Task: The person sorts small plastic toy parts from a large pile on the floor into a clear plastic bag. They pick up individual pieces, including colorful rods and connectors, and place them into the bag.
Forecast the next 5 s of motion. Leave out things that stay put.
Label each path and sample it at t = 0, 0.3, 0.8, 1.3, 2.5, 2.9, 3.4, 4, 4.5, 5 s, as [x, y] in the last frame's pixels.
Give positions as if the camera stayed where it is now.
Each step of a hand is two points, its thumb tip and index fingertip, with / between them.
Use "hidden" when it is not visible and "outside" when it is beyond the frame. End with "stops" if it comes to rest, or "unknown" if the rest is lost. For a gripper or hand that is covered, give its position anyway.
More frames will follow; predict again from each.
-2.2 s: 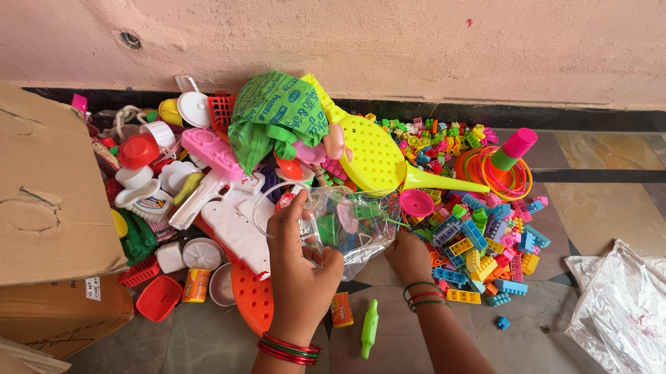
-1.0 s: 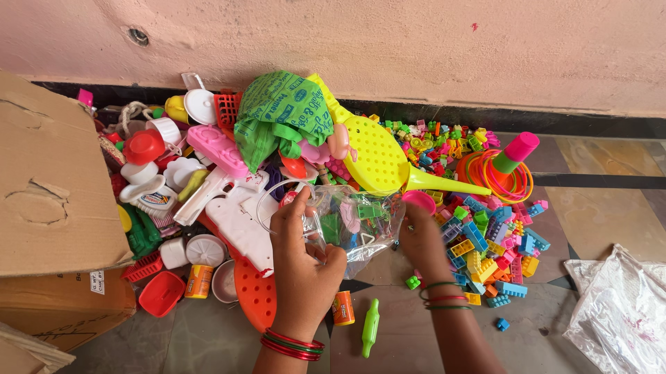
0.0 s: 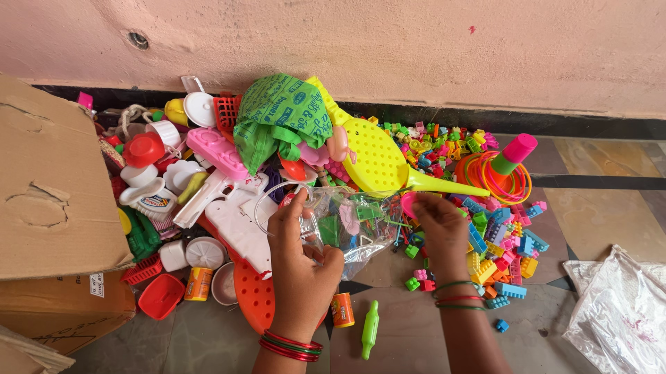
clear plastic bag: [352, 226] [351, 226] [350, 228] [355, 232] [356, 238] [362, 256] [352, 238] [354, 233] [316, 217] [307, 209]
dark green plastic rod: hidden [419, 190] [361, 227] [362, 228] [361, 231] [369, 238] [333, 219] [363, 230] hidden hidden
small red connector: hidden hidden [376, 224] [378, 226] [374, 229] [384, 239] hidden hidden hidden hidden
left hand: [329, 248]/[302, 190] [333, 244]/[304, 190] [368, 243]/[347, 222] [355, 239]/[351, 229] [339, 253]/[351, 231] [343, 255]/[359, 237] [334, 229]/[327, 219] [345, 241]/[333, 204] [305, 240]/[249, 195] [298, 238]/[245, 195]
right hand: [418, 209]/[419, 196] [436, 205]/[432, 191] [386, 233]/[375, 221] [387, 232]/[380, 220] [395, 232]/[384, 218] [389, 236]/[380, 241] [375, 246]/[373, 226] [385, 235]/[382, 220] [412, 216]/[414, 208] [376, 253]/[370, 229]

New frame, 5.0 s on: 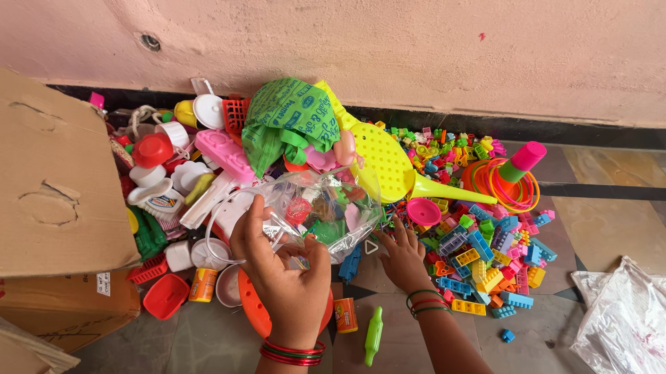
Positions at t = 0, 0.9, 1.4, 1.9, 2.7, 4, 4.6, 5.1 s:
clear plastic bag: [317, 213] [308, 210] [290, 208] [299, 210] [299, 208] [338, 217] stops
left hand: [307, 242]/[256, 196] [297, 237]/[241, 195] [285, 238]/[219, 200] [292, 238]/[231, 199] [290, 236]/[225, 203] [329, 248]/[293, 187] stops
right hand: [381, 258]/[376, 233] [341, 250]/[348, 223] [343, 260]/[344, 241] [346, 267]/[352, 241] [330, 283]/[324, 271] [370, 244]/[377, 218] [404, 218]/[404, 206] [372, 258]/[380, 236]

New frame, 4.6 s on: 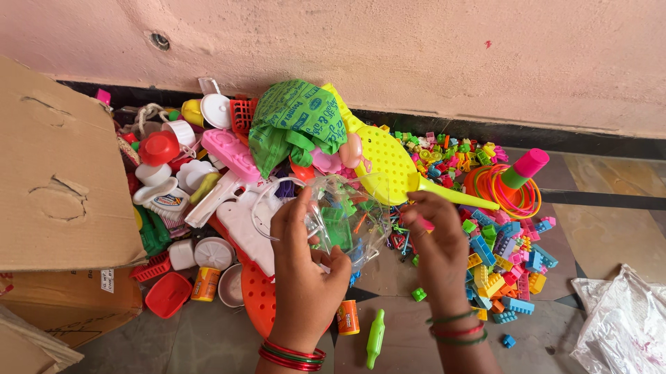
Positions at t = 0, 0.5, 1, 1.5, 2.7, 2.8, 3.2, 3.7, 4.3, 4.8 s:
left hand: [335, 252]/[306, 188] [334, 248]/[304, 187] [333, 247]/[304, 187] [337, 252]/[309, 189] [334, 252]/[303, 190] [332, 253]/[303, 191] [336, 255]/[308, 193] [336, 250]/[308, 190] [331, 244]/[296, 187] [328, 247]/[293, 189]
right hand: [407, 219]/[407, 207] [372, 260]/[380, 238] [382, 233]/[384, 218] [370, 246]/[367, 228] [388, 226]/[392, 224] [413, 209]/[418, 206] [424, 227]/[440, 221] [382, 225]/[386, 210] [364, 250]/[363, 235] [368, 240]/[373, 233]

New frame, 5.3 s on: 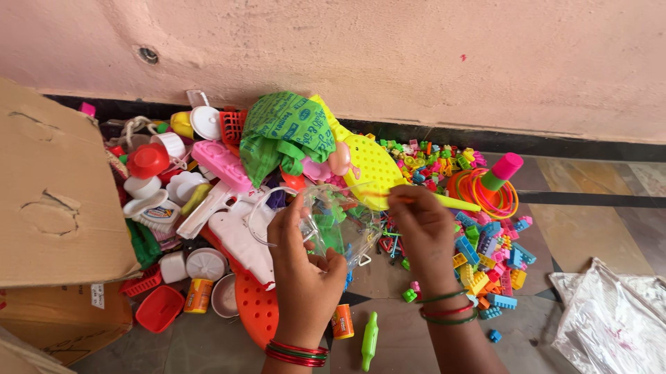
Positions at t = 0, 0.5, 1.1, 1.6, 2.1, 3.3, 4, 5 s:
clear plastic bag: [338, 224] [340, 223] [340, 222] [339, 220] [334, 218] [281, 209] stops
magenta round toy dish: [412, 221] [412, 216] [450, 210] stops
yellow toy racket: [371, 171] [371, 171] [371, 171] [371, 171] [393, 152] [384, 151] stops
light pink toy pan: [339, 158] [339, 158] [339, 158] [339, 158] [339, 158] [359, 171] [233, 183] [233, 183]
yellow toy horn: [442, 201] [442, 201] [442, 201] [442, 201] [442, 183] stops
left hand: [333, 253]/[300, 193] [331, 251]/[297, 195] [331, 248]/[297, 192] [330, 247]/[294, 194] [321, 243]/[284, 192] [274, 237]/[202, 204] [281, 244]/[211, 206] [282, 243]/[214, 203]
right hand: [387, 204]/[387, 193] [410, 215]/[416, 204] [446, 221]/[460, 209] [375, 233]/[374, 213] [390, 212]/[388, 194] [345, 206]/[346, 191] [345, 222]/[355, 207] [344, 212]/[347, 196]

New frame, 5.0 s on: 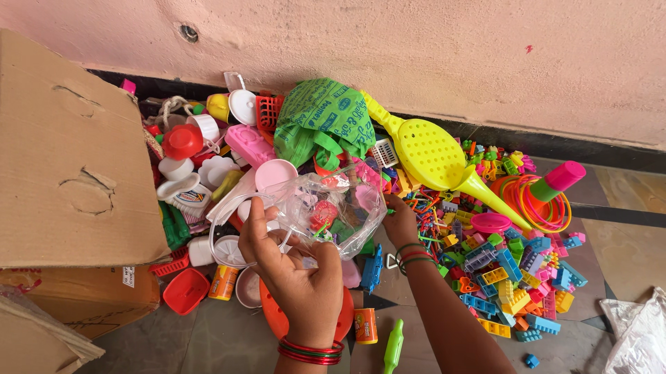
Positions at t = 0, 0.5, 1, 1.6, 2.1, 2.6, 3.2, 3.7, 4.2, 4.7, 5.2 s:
clear plastic bag: [323, 213] [323, 213] [325, 213] [329, 212] [329, 217] [335, 214] stops
pink scalloped toy plate: hidden [385, 153] [376, 202] stops
right hand: [376, 212]/[380, 196] [396, 161]/[402, 143] [392, 220]/[395, 215] [380, 230]/[384, 208] [393, 259]/[391, 248] [399, 223]/[411, 201] [399, 226]/[413, 208] [399, 228]/[417, 211] [437, 221]/[439, 211] [424, 229]/[423, 217] [452, 220]/[453, 197]

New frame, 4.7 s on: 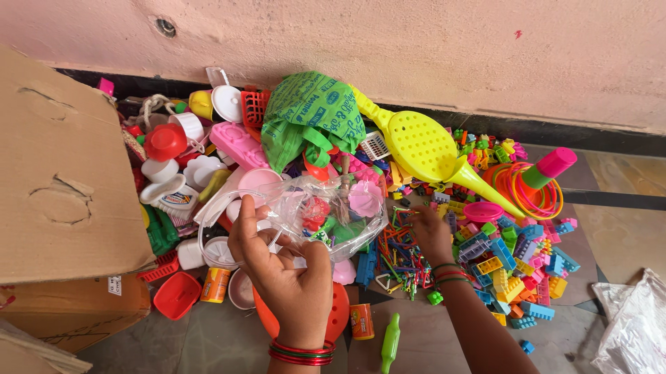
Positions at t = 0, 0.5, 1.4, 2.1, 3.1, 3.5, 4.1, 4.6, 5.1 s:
clear plastic bag: [323, 216] [321, 215] [324, 218] [331, 218] [329, 213] [330, 222] [381, 235] [368, 231] [378, 231]
left hand: [309, 245]/[245, 197] [308, 245]/[246, 197] [310, 246]/[249, 198] [314, 246]/[257, 196] [314, 242]/[259, 193] [315, 250]/[268, 195] [371, 263]/[358, 194] [351, 258]/[323, 192] [364, 257]/[335, 193]
right hand: [415, 222]/[414, 210] [443, 212]/[444, 188] [401, 225]/[420, 225] [426, 188]/[424, 171] [428, 193]/[430, 188] [463, 228]/[459, 225] [415, 253]/[418, 220] [442, 260]/[436, 251] [446, 222]/[457, 209]

